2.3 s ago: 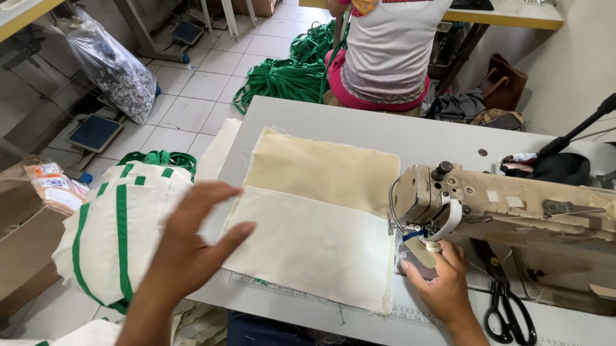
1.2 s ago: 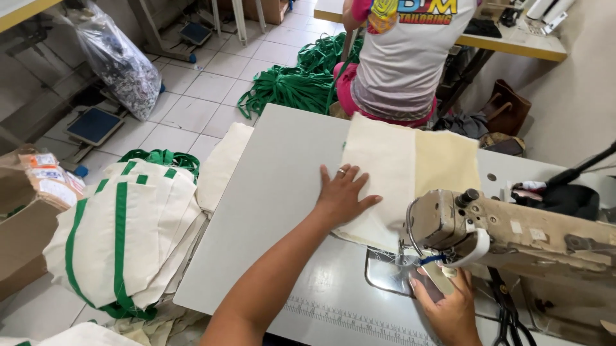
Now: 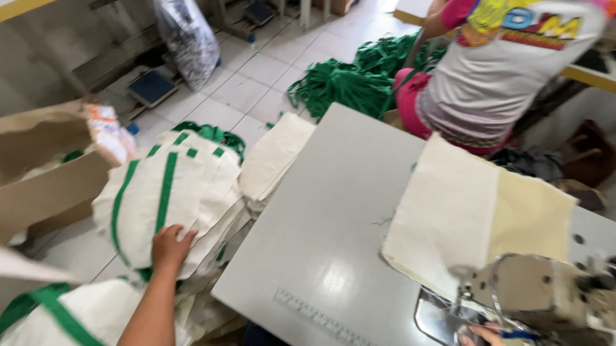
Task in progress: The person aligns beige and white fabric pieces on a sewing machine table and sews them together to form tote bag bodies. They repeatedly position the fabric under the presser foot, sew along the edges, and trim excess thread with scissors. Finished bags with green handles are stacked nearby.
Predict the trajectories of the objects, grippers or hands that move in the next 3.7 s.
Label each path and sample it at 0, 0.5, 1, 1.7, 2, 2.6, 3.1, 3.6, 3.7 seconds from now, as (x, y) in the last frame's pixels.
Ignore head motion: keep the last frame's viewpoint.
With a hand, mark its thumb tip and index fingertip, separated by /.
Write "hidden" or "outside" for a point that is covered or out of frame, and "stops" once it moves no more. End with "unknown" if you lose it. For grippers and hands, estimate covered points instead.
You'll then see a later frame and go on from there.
white bag panel with green handle: (154, 204) (152, 200) (98, 165) (289, 286) outside (264, 286) (358, 254) (345, 241) (343, 239)
left hand: (194, 231)/(183, 228) (163, 221)/(165, 218) (55, 177)/(58, 186) outside/(194, 309) outside/(142, 305) (277, 210)/(246, 221) (411, 228)/(405, 208) (280, 263)/(246, 242) (285, 259)/(256, 237)

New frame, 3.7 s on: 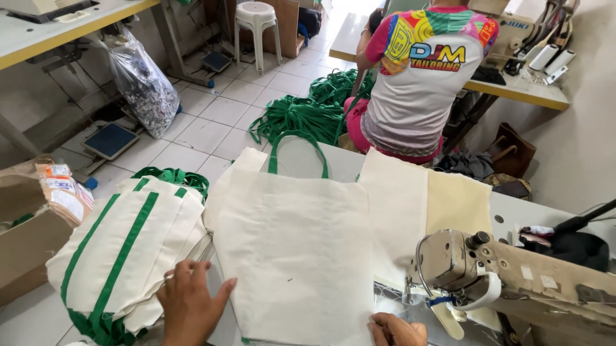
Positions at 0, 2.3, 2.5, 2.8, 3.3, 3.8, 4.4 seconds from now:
beige fabric sheet: hidden outside outside outside outside outside (268, 345)
right hand: (371, 323)/(371, 323) outside outside outside outside outside (363, 300)/(364, 301)

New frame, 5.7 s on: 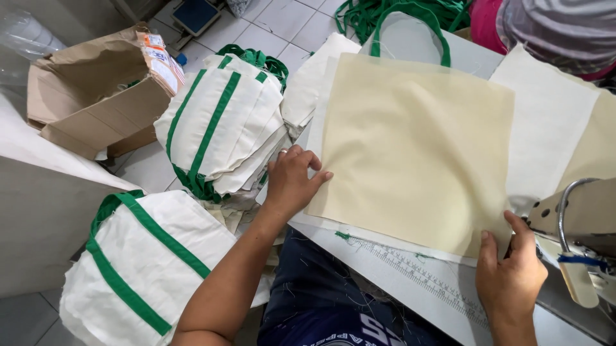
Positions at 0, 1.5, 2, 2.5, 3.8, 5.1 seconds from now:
beige fabric sheet: (414, 154) (402, 157) (397, 153) (395, 152) (401, 158) (402, 157)
left hand: (329, 173)/(317, 173) (310, 178)/(301, 164) (311, 180)/(305, 164) (310, 180)/(303, 161) (380, 115)/(365, 85) (326, 103)/(323, 108)
right hand: (489, 236)/(508, 216) (478, 232)/(502, 223) (485, 241)/(503, 228) (483, 239)/(503, 230) (488, 253)/(494, 239) (485, 272)/(484, 258)

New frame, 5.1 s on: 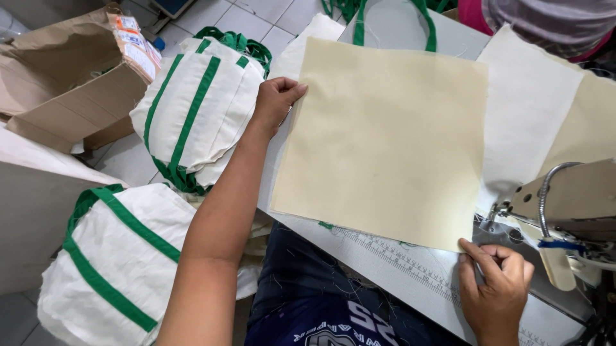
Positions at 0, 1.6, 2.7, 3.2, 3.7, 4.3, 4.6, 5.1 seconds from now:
beige fabric sheet: (385, 142) (388, 112) stops
white rectangular pocket piece: hidden (306, 48) (305, 42) (281, 50) (217, 59) outside (335, 177) (364, 154)
left hand: (306, 88)/(302, 93) (308, 95)/(306, 88) (302, 88)/(301, 92) (259, 37)/(258, 38) outside (238, 275)/(290, 286) (246, 120)/(280, 119) (314, 107)/(319, 112)

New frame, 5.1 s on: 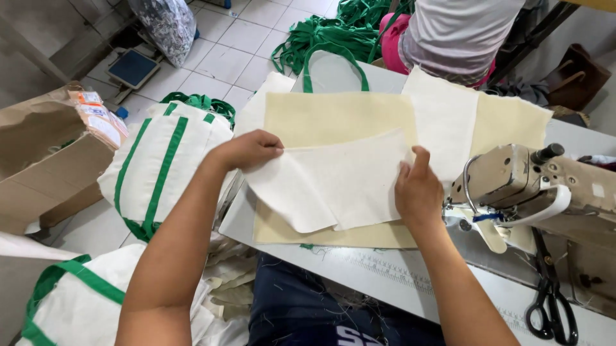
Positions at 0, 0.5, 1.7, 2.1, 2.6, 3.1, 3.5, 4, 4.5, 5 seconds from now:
white bag panel with green handle: (335, 77) (335, 77) (335, 77) (335, 77) (335, 77) (338, 86) (344, 116) (345, 123) (348, 119) (342, 125)
beige fabric sheet: (337, 130) (337, 130) (337, 130) (337, 130) (337, 130) (347, 135) (356, 176) (364, 181) (372, 174) (371, 179)
white rectangular pocket piece: (327, 183) (337, 188) (350, 201) (348, 201) (341, 199) (337, 200) (343, 245) (358, 250) (368, 242) (372, 250)
left hand: (278, 151)/(284, 154) (290, 157)/(290, 155) (287, 164)/(285, 160) (286, 167)/(284, 163) (300, 167)/(303, 149) (410, 230)/(409, 193) (414, 291)/(414, 246) (438, 293)/(437, 230) (448, 285)/(445, 224) (446, 291)/(442, 228)
right hand: (407, 164)/(416, 150) (417, 212)/(422, 193) (422, 229)/(435, 214) (422, 227)/(435, 214) (422, 227)/(434, 215) (459, 253)/(470, 246) (436, 251)/(436, 234) (435, 255)/(439, 224) (443, 248)/(449, 221) (435, 244)/(440, 214)

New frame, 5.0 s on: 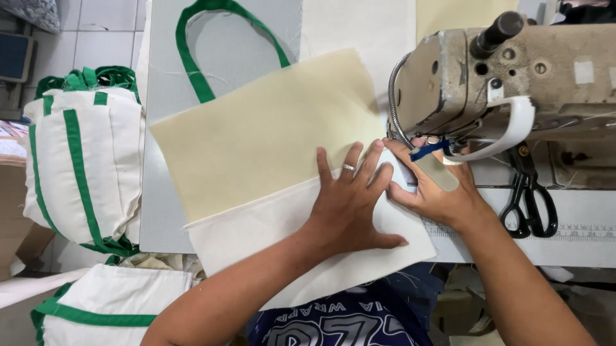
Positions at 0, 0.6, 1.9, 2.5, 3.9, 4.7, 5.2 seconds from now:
sewn white and beige bag panel: (404, 21) (404, 21) (404, 21) (404, 21) (404, 21) (404, 21) outside
white bag panel with green handle: (239, 60) (249, 49) hidden (238, 222) (247, 139) (258, 164) outside
beige fabric sheet: (274, 144) (276, 125) (288, 69) (290, 75) (283, 18) (251, 13) (245, 9)
white rectangular pocket piece: (303, 231) (298, 214) (280, 164) (281, 163) (278, 81) (279, 98) (276, 111)
black scissors: (526, 190) (526, 190) (526, 190) (526, 190) (526, 190) (526, 188) (397, 52)
left hand: (403, 243)/(387, 168) (397, 233)/(389, 158) (369, 213)/(384, 125) (373, 216)/(367, 194) (374, 132)/(379, 101) (371, 134)/(370, 98) outside
right hand: (386, 185)/(386, 144) (388, 181)/(392, 150) (386, 184)/(396, 147) (401, 239)/(389, 222) (520, 203)/(524, 190) (519, 187)/(506, 196) (471, 96)/(449, 100)

